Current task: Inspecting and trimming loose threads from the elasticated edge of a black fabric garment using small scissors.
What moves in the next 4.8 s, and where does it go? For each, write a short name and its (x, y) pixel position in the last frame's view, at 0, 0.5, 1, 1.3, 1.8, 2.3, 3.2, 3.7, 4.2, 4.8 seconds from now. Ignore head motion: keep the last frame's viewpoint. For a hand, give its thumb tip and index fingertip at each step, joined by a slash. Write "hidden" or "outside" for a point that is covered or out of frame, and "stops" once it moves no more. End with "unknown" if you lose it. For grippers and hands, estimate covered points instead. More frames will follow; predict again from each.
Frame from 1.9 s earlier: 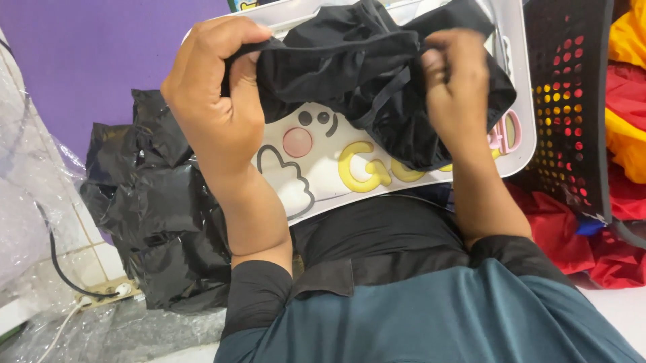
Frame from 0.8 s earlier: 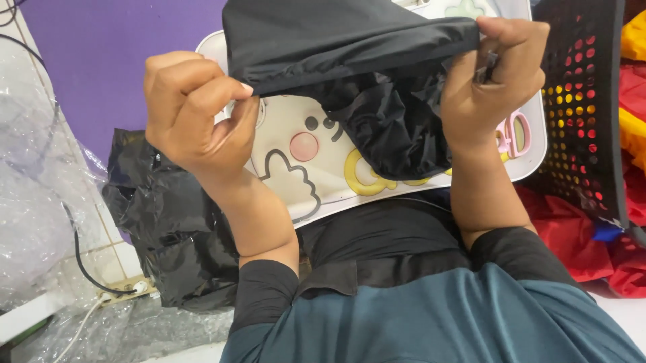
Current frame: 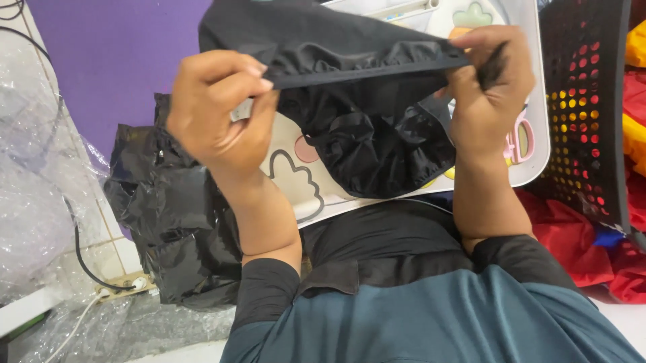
black elasticated fabric garment: (353, 91) (361, 101) (368, 95) (369, 95) (369, 97) (363, 96) (372, 97) (372, 102) stops
small black thread snips: (492, 69) (515, 110) (451, 129) (466, 136) (471, 143) (474, 140) (488, 107) (530, 74) (472, 97) (448, 131)
left hand: (265, 67)/(265, 87) (290, 67)/(291, 86) (307, 67)/(311, 95) (284, 68)/(298, 105) (279, 76)/(287, 106) (268, 78)/(274, 108) (336, 77)/(332, 80) (307, 84)/(298, 110) (345, 72)/(341, 78) (320, 76)/(327, 86)
right hand: (454, 52)/(463, 45) (499, 63)/(479, 90) (432, 80)/(439, 80) (449, 85)/(456, 86) (469, 83)/(468, 97) (468, 80)/(471, 95) (469, 81)/(466, 73) (484, 65)/(489, 63) (438, 73)/(440, 71) (438, 68)/(438, 72)

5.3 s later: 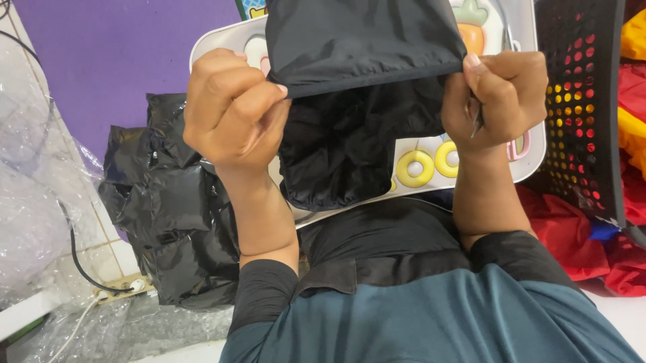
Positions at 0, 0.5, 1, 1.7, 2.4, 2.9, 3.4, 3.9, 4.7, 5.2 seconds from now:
black elasticated fabric garment: (358, 93) (371, 102) (369, 103) (363, 103) (359, 105) (368, 106) (365, 103) (363, 106) (368, 103) (363, 102)
small black thread snips: (475, 115) (472, 80) (457, 74) (462, 68) (451, 91) (432, 117) (458, 112) (465, 112) (449, 82) (426, 76)
left hand: (257, 67)/(277, 94) (336, 81)/(339, 90) (366, 89)/(343, 94) (321, 78)/(295, 96) (340, 87)/(340, 81) (351, 93)/(355, 67) (277, 84)/(289, 112) (270, 93)/(291, 112) (355, 89)/(345, 94) (347, 82)/(335, 80)
right hand: (478, 54)/(469, 66) (433, 72)/(429, 83) (422, 79)/(416, 92) (425, 72)/(426, 93) (416, 65)/(416, 71) (409, 78)/(413, 75) (458, 68)/(450, 72) (468, 64)/(458, 72) (398, 76)/(403, 76) (403, 94)/(407, 67)

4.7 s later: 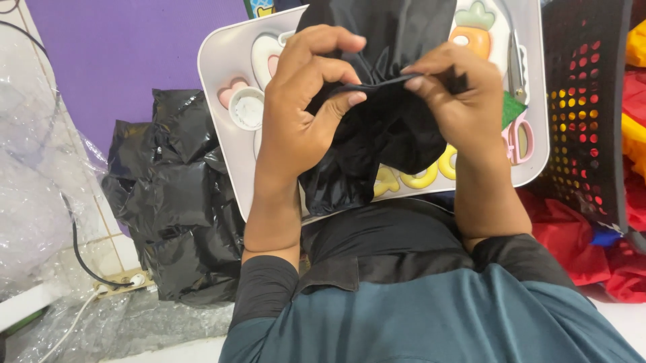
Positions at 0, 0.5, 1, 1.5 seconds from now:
black elasticated fabric garment: (376, 101) (371, 100) (368, 102) (366, 111)
small black thread snips: (456, 83) (434, 75) (415, 91) (403, 103)
left hand: (365, 86)/(354, 91) (356, 79)/(344, 77) (353, 78)/(335, 80) (368, 100)/(357, 99)
right hand: (405, 76)/(411, 76) (410, 93)/(415, 67) (404, 104)/(414, 70) (397, 119)/(404, 81)

